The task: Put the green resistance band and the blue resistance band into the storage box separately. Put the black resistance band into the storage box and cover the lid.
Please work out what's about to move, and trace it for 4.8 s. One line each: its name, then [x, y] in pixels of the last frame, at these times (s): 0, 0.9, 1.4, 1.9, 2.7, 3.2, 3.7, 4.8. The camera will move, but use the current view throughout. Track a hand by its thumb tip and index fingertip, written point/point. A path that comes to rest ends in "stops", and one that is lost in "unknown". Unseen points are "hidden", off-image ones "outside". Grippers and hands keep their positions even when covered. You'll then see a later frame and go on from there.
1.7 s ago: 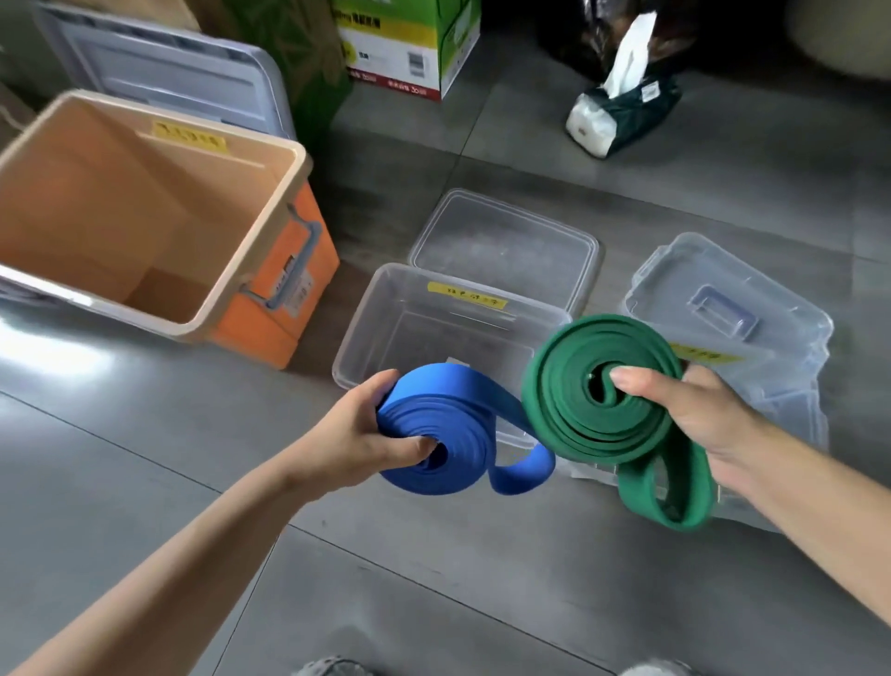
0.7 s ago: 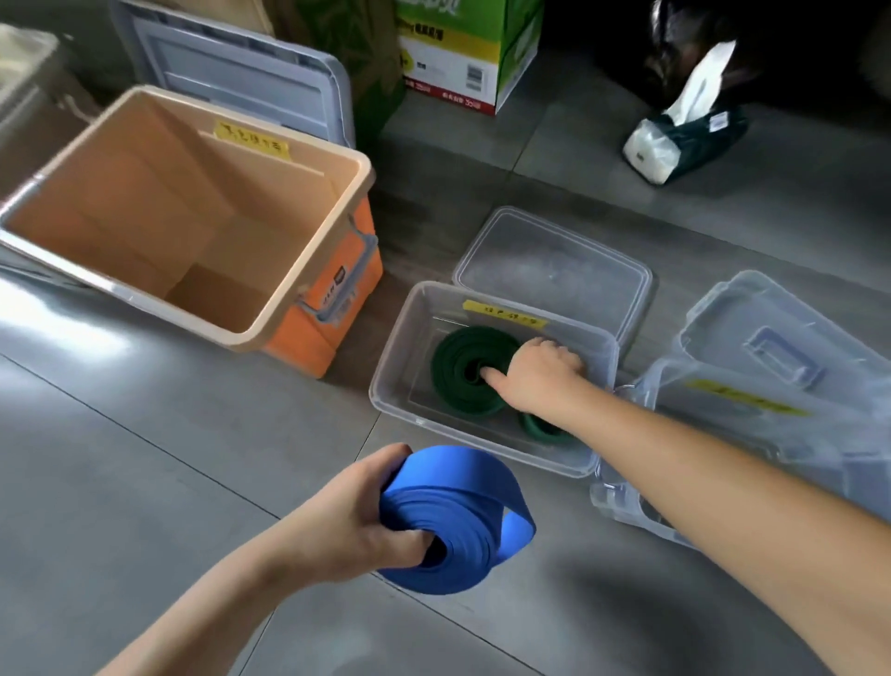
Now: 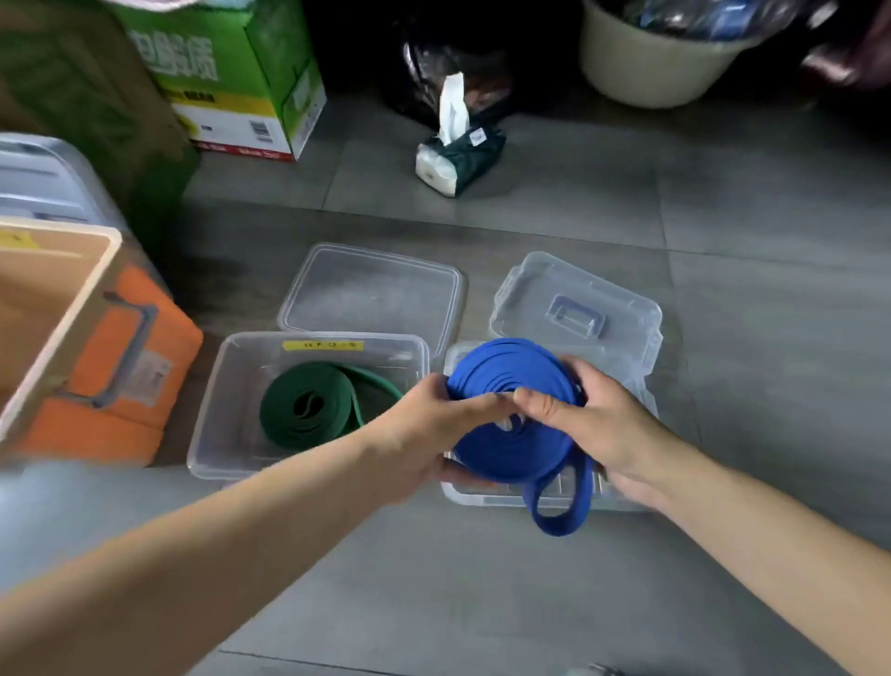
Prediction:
blue resistance band: [512, 414] [524, 436] [532, 433] [532, 433] [532, 433] [532, 433] hidden hidden
left hand: [532, 409]/[509, 407] [489, 505]/[475, 435] [445, 484]/[421, 389] unknown
right hand: [509, 391]/[520, 365] [526, 430]/[562, 411] [574, 459]/[586, 419] unknown

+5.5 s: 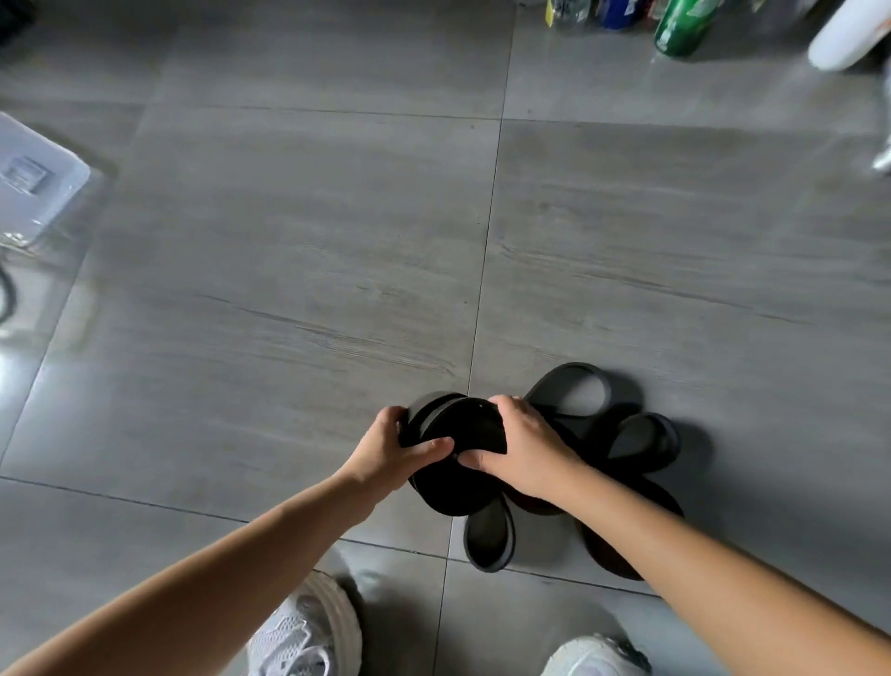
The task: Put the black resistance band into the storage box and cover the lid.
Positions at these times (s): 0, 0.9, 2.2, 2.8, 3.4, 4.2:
black resistance band: [461, 454] [543, 441] [534, 425] [509, 413] [513, 417] hidden
black resistance band: [439, 449] [534, 434] [533, 430] [508, 419] [509, 424] hidden
black resistance band: [536, 495] [565, 446] [542, 419] [519, 405] [524, 410] hidden
black resistance band: [631, 527] [631, 527] [631, 527] [628, 534] [687, 578] [540, 419]
left hand: [454, 442]/[428, 423] [545, 432]/[537, 430] [551, 413]/[534, 417] [521, 398]/[510, 407] [526, 404]/[512, 404] [529, 422]/[500, 376]
right hand: [456, 453]/[480, 405] [566, 437]/[560, 395] [654, 489]/[673, 480] [617, 529]/[577, 485] [658, 575]/[654, 520] [526, 409]/[544, 316]

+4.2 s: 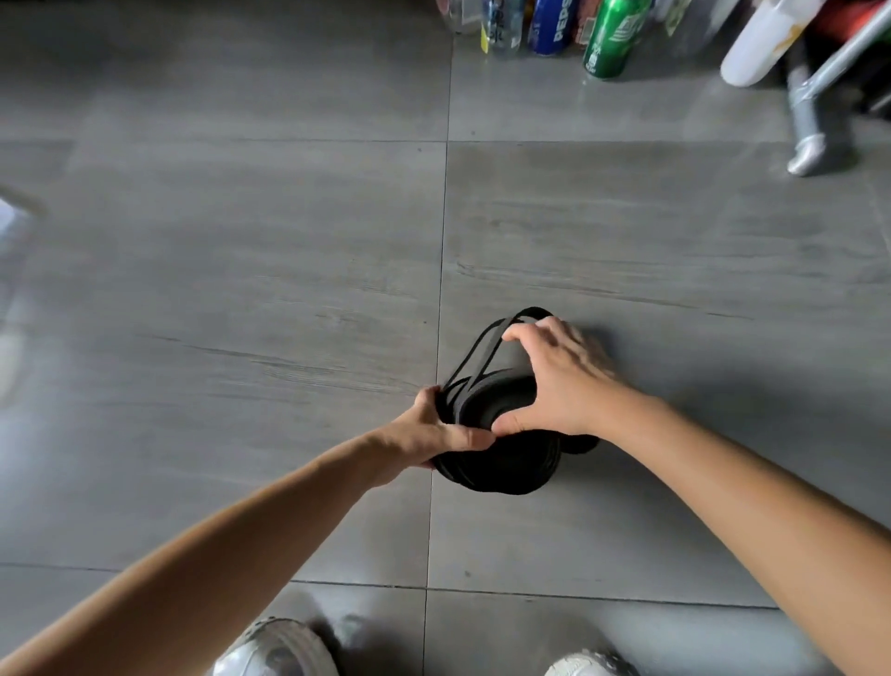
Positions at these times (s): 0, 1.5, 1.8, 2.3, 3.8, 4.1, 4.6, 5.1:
black resistance band: [504, 435] [373, 277] hidden hidden hidden hidden outside outside
left hand: [493, 440]/[464, 394] [343, 290]/[342, 217] unknown
right hand: [490, 426]/[501, 331] [425, 267]/[412, 239] unknown

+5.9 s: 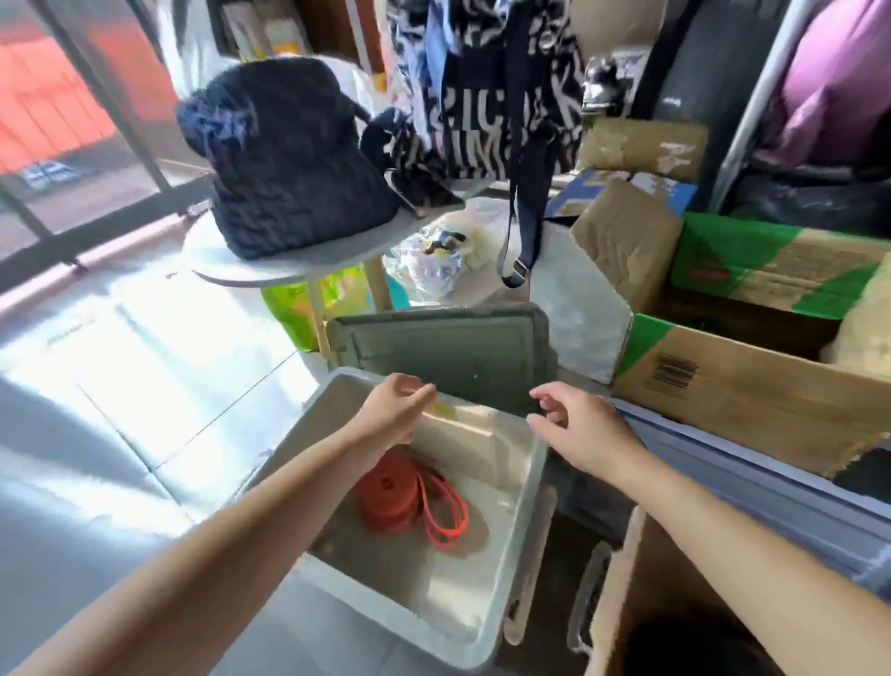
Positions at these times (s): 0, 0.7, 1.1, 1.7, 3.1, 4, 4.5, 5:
gray-green lid with white handle: [443, 355] [433, 347] [402, 372] [389, 480] [392, 471] [382, 449] stops
blue-gray lid with handle: [759, 495] [759, 495] [759, 495] [759, 495] [759, 495] [703, 488] [782, 503] [847, 615]
left hand: [436, 383]/[434, 393] [349, 314]/[345, 331] [269, 326]/[278, 335] [240, 487]/[230, 470] [292, 421]/[264, 435] [564, 441]/[565, 410] [661, 429]/[666, 431] [696, 546]/[666, 504]
right hand: [527, 414]/[527, 389] [526, 310]/[543, 298] [543, 362]/[558, 363] [511, 605]/[521, 583] [487, 494]/[531, 542] [734, 535]/[785, 547] outside outside

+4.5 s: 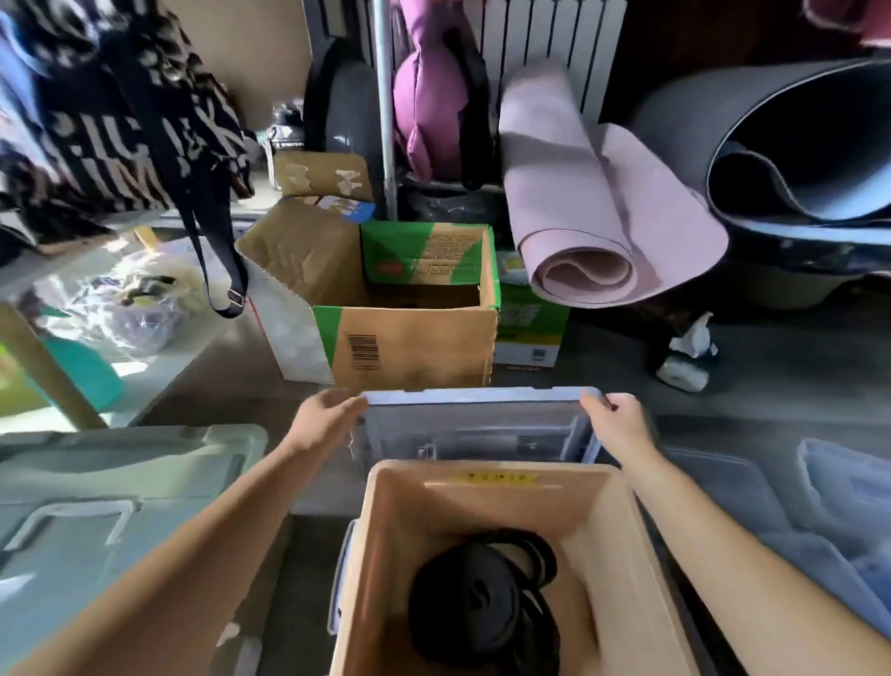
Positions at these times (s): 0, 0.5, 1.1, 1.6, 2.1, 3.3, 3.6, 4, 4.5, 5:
blue-gray lid with handle: [476, 425] [508, 481] [508, 574] [504, 573] [478, 556] [514, 552] stops
plain clear plastic lid: [724, 488] [724, 488] [724, 488] [724, 488] [724, 488] [710, 492] [702, 492] [752, 441] [776, 619] [774, 628]
shallow clear box with yellow label: [821, 578] [821, 578] [821, 578] [821, 578] [821, 578] [821, 578] [821, 578] [821, 578] [821, 578] [796, 633]
left hand: [365, 400]/[369, 400] [375, 477]/[360, 456] [355, 602]/[318, 573] [374, 572]/[341, 598] [376, 524]/[357, 486] [642, 508]/[657, 514] [643, 517]/[642, 523] [690, 457]/[684, 444] [672, 547]/[669, 548] [671, 580]/[673, 611]
right hand: [583, 390]/[598, 418] [671, 485]/[672, 488] [677, 647]/[685, 645] [648, 587]/[657, 599] [606, 573]/[620, 551] [774, 510]/[781, 521] [763, 510]/[767, 522] [814, 461]/[825, 447] [799, 532]/[790, 532] [802, 536]/[807, 537]

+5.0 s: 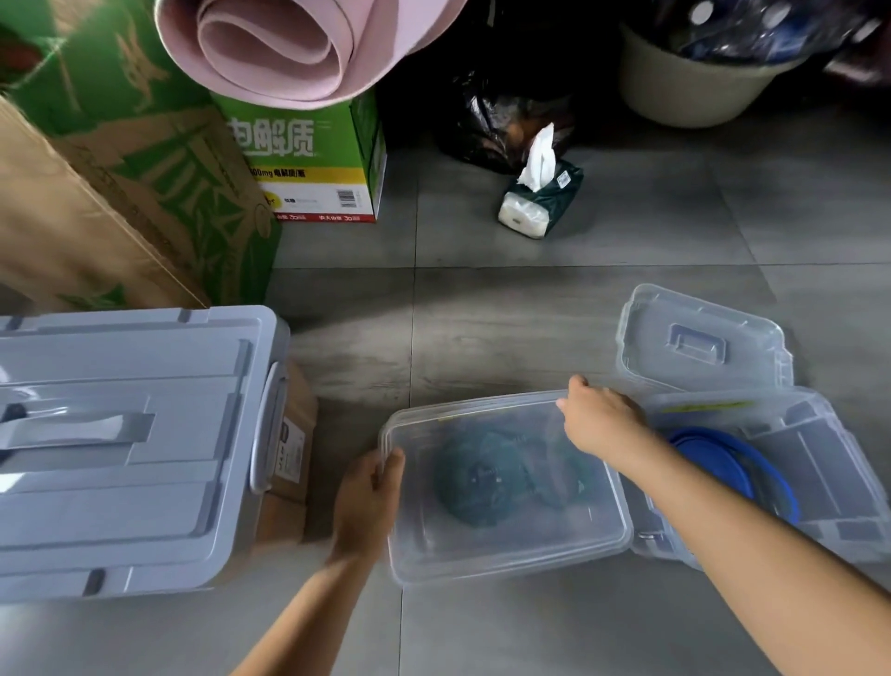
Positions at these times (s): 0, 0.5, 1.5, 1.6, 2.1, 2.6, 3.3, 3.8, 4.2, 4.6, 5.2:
plain clear plastic lid: [507, 485] [466, 477] [456, 480] [459, 460] stops
clear lid with handle: [703, 343] [703, 343] [703, 343] [703, 343] [703, 343] [698, 344] [839, 251] [748, 446] [747, 470] [734, 482] [737, 466]
shallow clear box with yellow label: [507, 493] [467, 487] [458, 469] stops
left hand: [397, 448]/[395, 477] [369, 429]/[361, 457] [546, 475]/[513, 415] [614, 471]/[574, 401] [632, 314]/[608, 333] [632, 358]/[615, 333] [748, 222]/[782, 214] [681, 401]/[644, 384] [663, 426]/[626, 411] [661, 441]/[626, 416] [701, 455]/[643, 415]
right hand: [566, 393]/[578, 393] [544, 401]/[560, 425] [540, 440]/[554, 387] [604, 414]/[605, 376] [834, 376]/[823, 385] [782, 383]/[782, 373] outside outside/[886, 450] [886, 460]/[887, 451] [869, 476]/[869, 470] [866, 474]/[858, 476]

